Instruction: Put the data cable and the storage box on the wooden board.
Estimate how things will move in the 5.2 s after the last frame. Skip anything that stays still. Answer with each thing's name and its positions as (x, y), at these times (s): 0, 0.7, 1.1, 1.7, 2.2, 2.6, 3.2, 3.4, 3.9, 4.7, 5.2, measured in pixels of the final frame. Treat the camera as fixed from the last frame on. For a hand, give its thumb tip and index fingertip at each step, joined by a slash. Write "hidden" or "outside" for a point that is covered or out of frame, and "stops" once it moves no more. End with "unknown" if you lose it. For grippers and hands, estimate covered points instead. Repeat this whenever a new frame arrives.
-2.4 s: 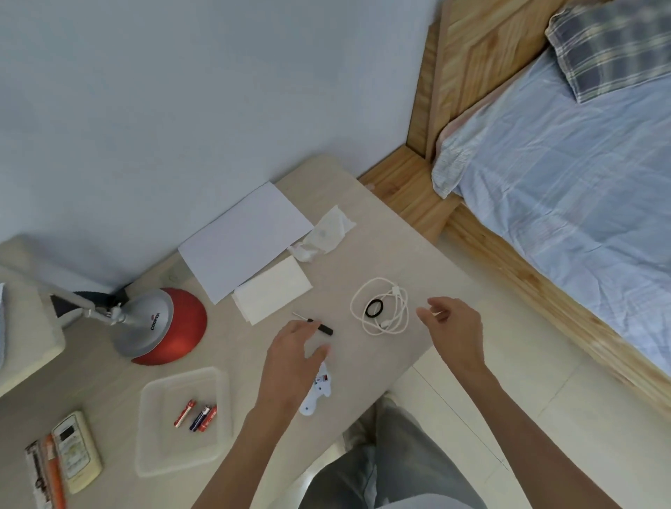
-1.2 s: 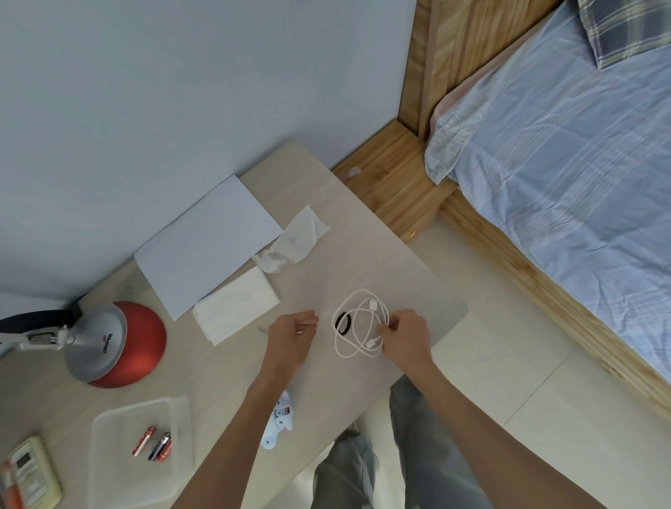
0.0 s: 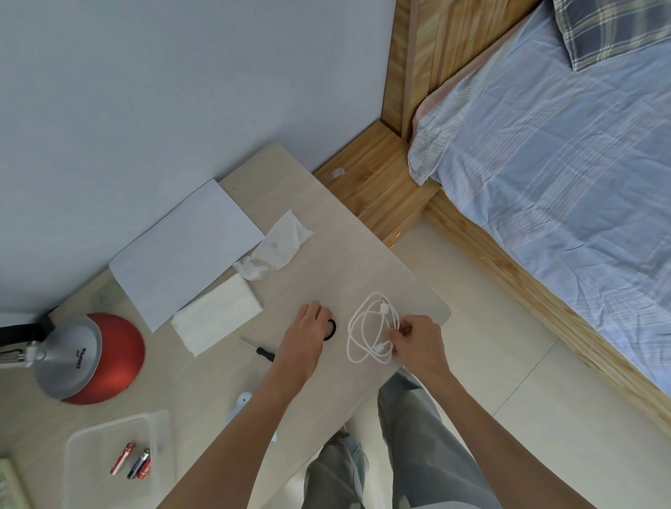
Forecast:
white data cable: (373, 329) (245, 373) (161, 433) (111, 476) (101, 482) (90, 485) (100, 483) (100, 483) (100, 483) (111, 479) outside
black hair tie ring: (328, 329) (174, 397) (84, 484) outside (95, 483) (114, 459) (90, 468) (90, 468) (90, 468) (93, 480) outside
clear plastic storage box: (118, 465) (118, 465) (118, 465) (118, 465) (118, 465) (118, 465) (118, 465) (118, 465) (118, 465) (127, 465) (102, 492)
small black screwdriver: (261, 351) (261, 351) (261, 351) (261, 351) (261, 351) (261, 351) (261, 351) (261, 351) (261, 351) (268, 360) (202, 428)
left hand: (309, 340)/(325, 328) (150, 420)/(166, 393) outside/(66, 491) outside (81, 480)/(85, 481) (100, 478)/(95, 473) (71, 499)/(63, 484) (85, 495)/(65, 474) (112, 500)/(79, 488) outside/(125, 502) outside
right hand: (391, 330)/(392, 339) (284, 355)/(287, 370) (210, 399)/(222, 409) (170, 439)/(179, 450) (165, 450)/(170, 462) (150, 453)/(164, 460) (190, 422)/(202, 417) (217, 405)/(211, 381) (289, 357)/(277, 340) (278, 358)/(273, 354) (213, 426)/(206, 416)

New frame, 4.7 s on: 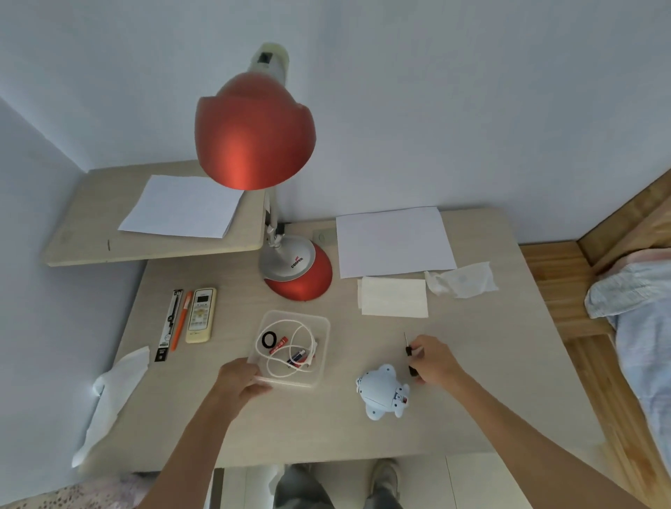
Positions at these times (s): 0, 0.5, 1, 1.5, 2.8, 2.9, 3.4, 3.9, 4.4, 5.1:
white data cable: (287, 348) (320, 347) (430, 356) outside hidden hidden hidden hidden hidden hidden
black hair tie ring: (269, 340) (295, 330) (398, 315) outside hidden hidden hidden hidden hidden hidden
clear plastic storage box: (290, 348) (325, 348) (434, 359) outside hidden hidden hidden hidden hidden hidden
small black screwdriver: (410, 356) (427, 356) (544, 408) outside hidden hidden hidden hidden hidden hidden
left hand: (258, 380)/(263, 372) (293, 379)/(295, 370) (370, 371)/(380, 366) outside unknown
right hand: (416, 360)/(412, 355) (431, 360)/(423, 351) (542, 413)/(532, 387) outside unknown

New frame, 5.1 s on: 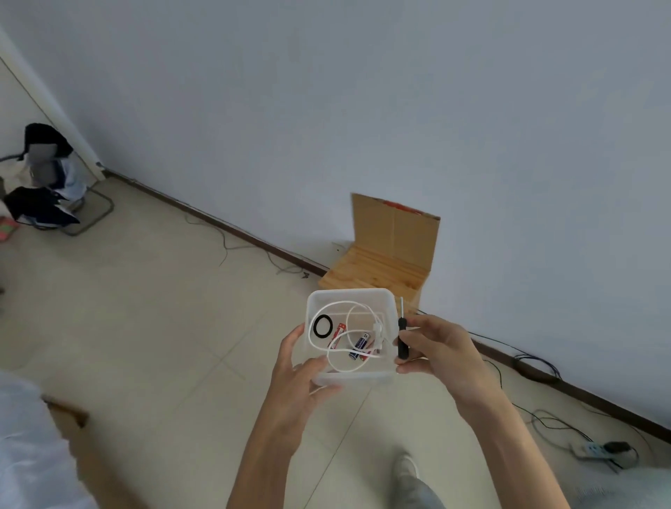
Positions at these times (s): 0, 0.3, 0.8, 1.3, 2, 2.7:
white data cable: (347, 335) (337, 255) (346, 209) (355, 240) (362, 268) (361, 272)
black hair tie ring: (323, 326) (318, 251) (335, 203) (350, 232) (356, 261) (356, 263)
clear plastic storage box: (351, 335) (340, 255) (348, 209) (356, 240) (363, 269) (362, 272)
small black screwdriver: (403, 333) (378, 247) (373, 208) (376, 246) (384, 286) (384, 287)
left hand: (331, 359)/(314, 325) (324, 271)/(313, 248) (333, 218)/(333, 195) (336, 235)/(344, 226) (346, 267)/(350, 255) (345, 270)/(346, 264)
right hand: (407, 337)/(399, 327) (380, 249)/(375, 246) (374, 209)/(372, 206) (375, 248)/(376, 245) (384, 287)/(385, 285) (381, 290)/(386, 288)

